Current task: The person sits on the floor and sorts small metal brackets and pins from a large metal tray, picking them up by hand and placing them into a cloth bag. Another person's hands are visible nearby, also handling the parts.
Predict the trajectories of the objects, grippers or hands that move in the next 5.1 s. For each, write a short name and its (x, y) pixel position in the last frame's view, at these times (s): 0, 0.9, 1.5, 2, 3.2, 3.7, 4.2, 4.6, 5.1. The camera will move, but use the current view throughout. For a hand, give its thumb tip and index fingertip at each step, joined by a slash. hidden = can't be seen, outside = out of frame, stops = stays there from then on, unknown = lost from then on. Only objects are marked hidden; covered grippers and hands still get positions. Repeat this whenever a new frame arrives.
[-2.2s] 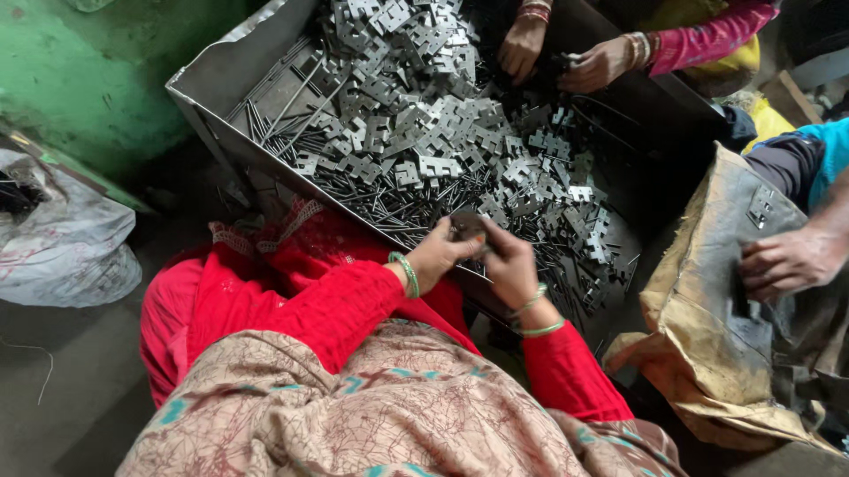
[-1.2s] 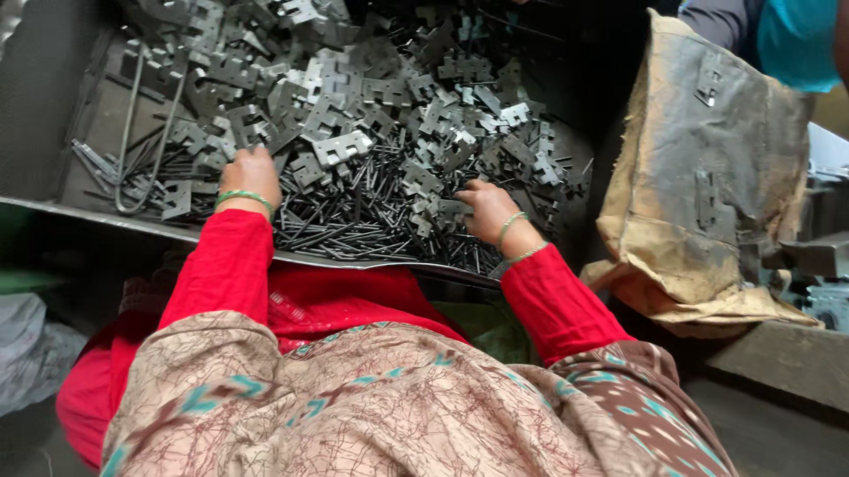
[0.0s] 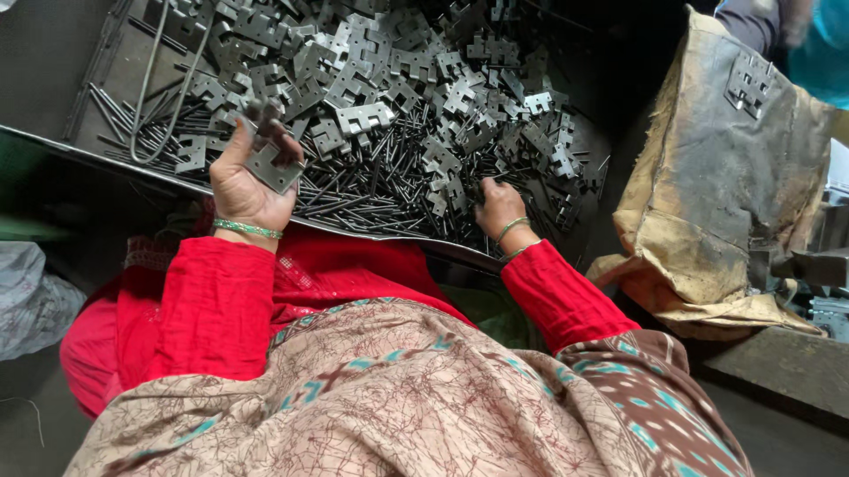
notched metal hinge: (272, 156) (582, 133) (728, 177) (728, 177) hidden hidden hidden hidden hidden
notched metal hinge: hidden hidden hidden (442, 131) (402, 186) (722, 173) (722, 197) stops
notched metal hinge: hidden hidden hidden hidden hidden hidden (380, 197) (377, 186) (326, 181)
left hand: (233, 116)/(254, 106) (382, 166)/(355, 135) (356, 158)/(356, 152) (390, 200)/(387, 197) (400, 168)/(416, 171) (379, 218)/(373, 203) (364, 204)/(373, 183) (382, 204)/(377, 177) (342, 134)/(344, 141)
right hand: (478, 205)/(485, 191) (589, 153)/(596, 130) (538, 144)/(536, 131) (444, 137)/(443, 120) (421, 186)/(417, 166) (735, 180)/(748, 157) (456, 200)/(473, 191) (470, 165)/(475, 155) (443, 159)/(442, 141)

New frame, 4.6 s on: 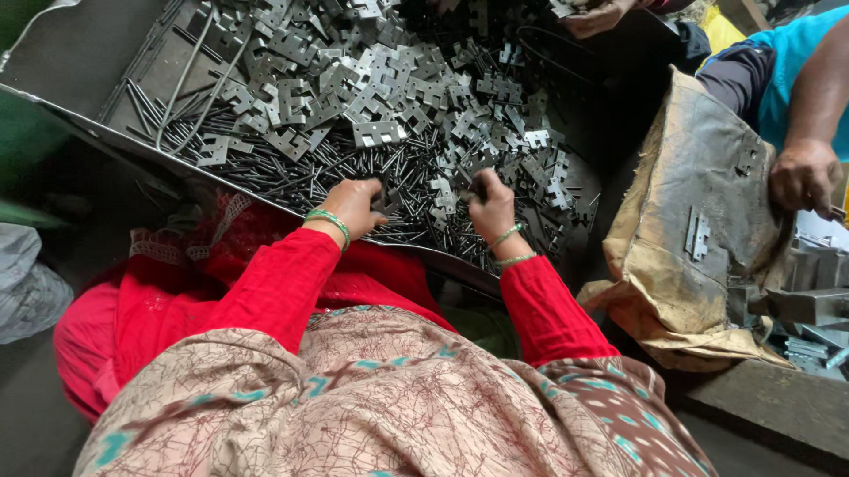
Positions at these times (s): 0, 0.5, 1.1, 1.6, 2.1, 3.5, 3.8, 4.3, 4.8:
notched metal hinge: (385, 201) (343, 190) (463, 192) (714, 237) (714, 250) (714, 250) hidden hidden hidden
notched metal hinge: hidden hidden hidden hidden hidden (467, 196) (475, 181) (434, 195) (756, 255)
left hand: (382, 222)/(380, 196) (354, 152)/(354, 159) (426, 196)/(429, 190) (370, 206)/(362, 182) (376, 211)/(364, 191) (358, 206)/(358, 207) (379, 166)/(381, 169) (426, 179)/(432, 188) (379, 184)/(369, 159)
right hand: (467, 193)/(473, 185) (443, 185)/(443, 169) (473, 200)/(468, 177) (702, 237)/(702, 228) (395, 151)/(383, 116) (466, 195)/(466, 176) (482, 190)/(481, 168) (442, 200)/(438, 170) (734, 261)/(759, 244)

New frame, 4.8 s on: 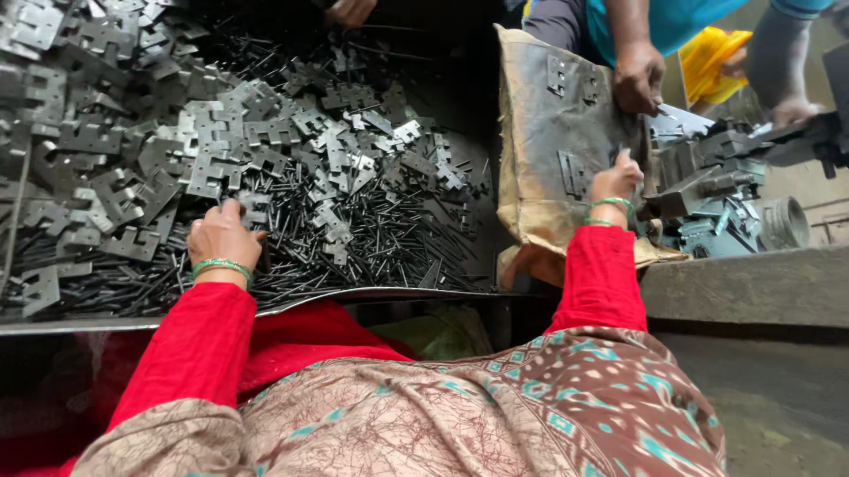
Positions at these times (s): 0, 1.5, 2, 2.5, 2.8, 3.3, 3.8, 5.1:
U-shaped metal wire tool: (16, 212) (16, 212) (16, 212) (16, 212) (16, 212) (16, 212) hidden (66, 132)
notched metal hinge: (621, 159) (577, 185) (577, 185) hidden hidden hidden hidden hidden
notched metal hinge: hidden (368, 193) (246, 255) (431, 162) (559, 129) (553, 151) (543, 186) hidden
left hand: (261, 231)/(239, 210) (246, 226)/(234, 224) (236, 221)/(253, 218) (293, 243)/(262, 208) (158, 243)/(109, 213) outside outside (9, 218)/outside
right hand: (615, 166)/(628, 143) (371, 191)/(369, 174) (297, 246)/(277, 218) (445, 172)/(440, 151) (562, 152)/(564, 136) (464, 121)/(465, 106) (210, 213)/(189, 195) (160, 151)/(139, 142)

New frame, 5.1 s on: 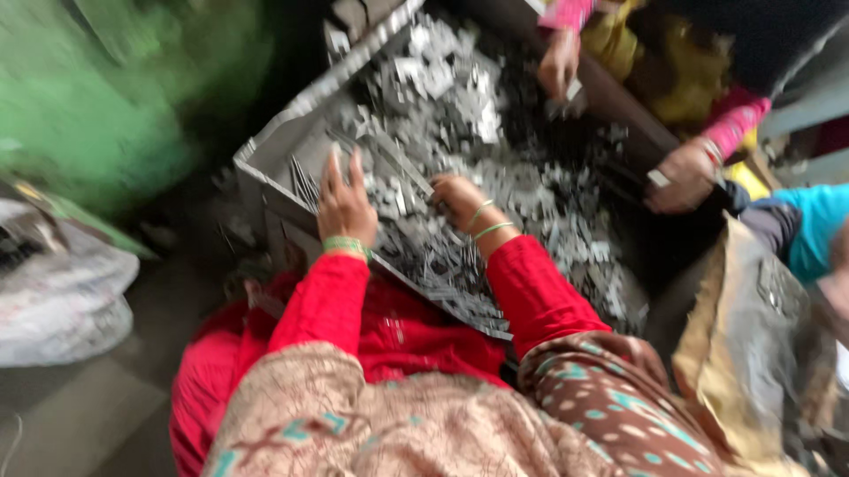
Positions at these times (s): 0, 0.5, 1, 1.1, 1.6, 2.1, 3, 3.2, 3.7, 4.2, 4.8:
U-shaped metal wire tool: (398, 162) (485, 187) (464, 204) (460, 208) (442, 223) (513, 276) (474, 265) (505, 272) (526, 263) (526, 215) (501, 170)
left hand: (351, 195)/(354, 144) (343, 192)/(344, 148) (339, 190)/(344, 149) (337, 190)/(343, 151) (338, 189)/(343, 159) (334, 190)/(341, 167) (338, 196)/(344, 178) (338, 195)/(345, 180) (339, 196)/(344, 186) (345, 198)/(348, 191) (349, 193)/(352, 185)
right hand: (432, 196)/(424, 185) (490, 224)/(484, 186) (401, 201)/(390, 149) (401, 211)/(390, 157) (471, 260)/(450, 210) (551, 301)/(534, 239) (518, 296)/(490, 241) (554, 315)/(536, 255) (535, 296)/(552, 247) (521, 258)/(547, 213) (490, 209)/(507, 167)

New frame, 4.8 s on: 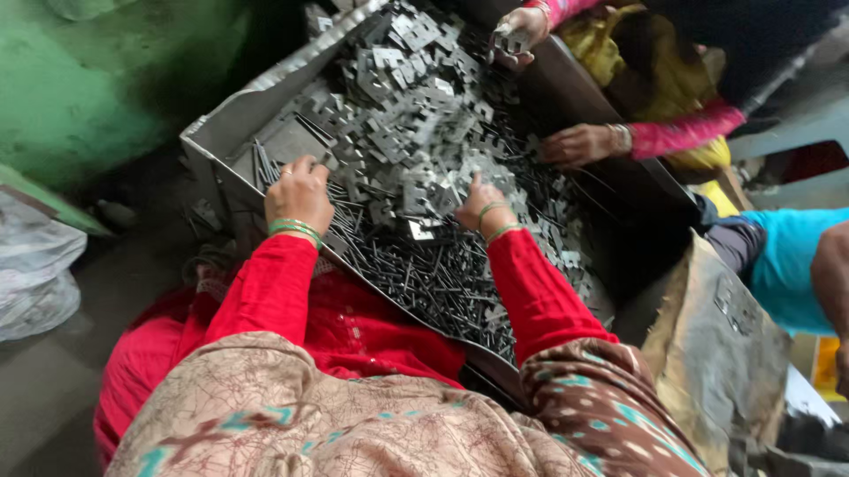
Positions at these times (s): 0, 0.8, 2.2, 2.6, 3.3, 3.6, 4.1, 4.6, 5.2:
U-shaped metal wire tool: (478, 172) (463, 280) (526, 324) (556, 311) (533, 335) (507, 345) (343, 183) hidden hidden
left hand: (319, 184)/(324, 175) (315, 188)/(320, 181) (304, 195)/(303, 187) (301, 198)/(301, 188) (311, 192)/(306, 181) (312, 189)/(311, 174) (229, 234)/(221, 223) (215, 245)/(213, 236) (329, 234)/(327, 221)
right hand: (465, 211)/(485, 170) (488, 331)/(494, 275) (521, 349)/(533, 331) (543, 345)/(567, 324) (526, 360)/(535, 358) (511, 381)/(528, 338) (370, 239)/(385, 176) (422, 220)/(432, 175) (509, 294)/(515, 275)

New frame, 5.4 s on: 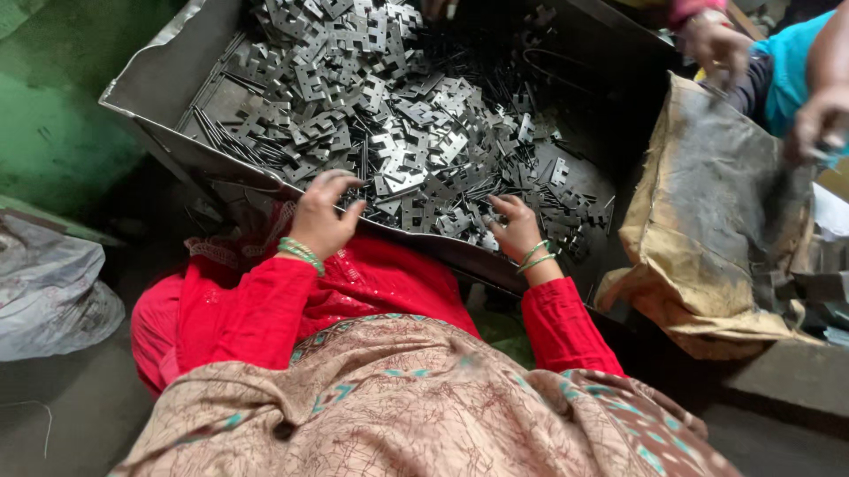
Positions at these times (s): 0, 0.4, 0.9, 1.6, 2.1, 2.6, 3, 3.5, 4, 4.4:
notched metal hinge: hidden hidden hidden (373, 191) (359, 179) (398, 212) (453, 207) (699, 215) (706, 232) (706, 232)
left hand: (359, 204)/(355, 186) (400, 209)/(387, 185) (369, 213)/(341, 196) (387, 200)/(379, 195) (330, 157)/(345, 165) (364, 176)/(399, 192) (424, 197)/(437, 196) (397, 230)/(388, 215) (399, 182)/(404, 179) (405, 217)/(400, 206)
right hand: (487, 218)/(490, 197) (458, 245)/(450, 216) (434, 223)/(421, 190) (504, 176)/(499, 169) (452, 208)/(430, 198) (437, 216)/(436, 199) (467, 220)/(465, 199) (707, 232)/(718, 207) (469, 265)/(445, 235) (462, 233)/(452, 217)

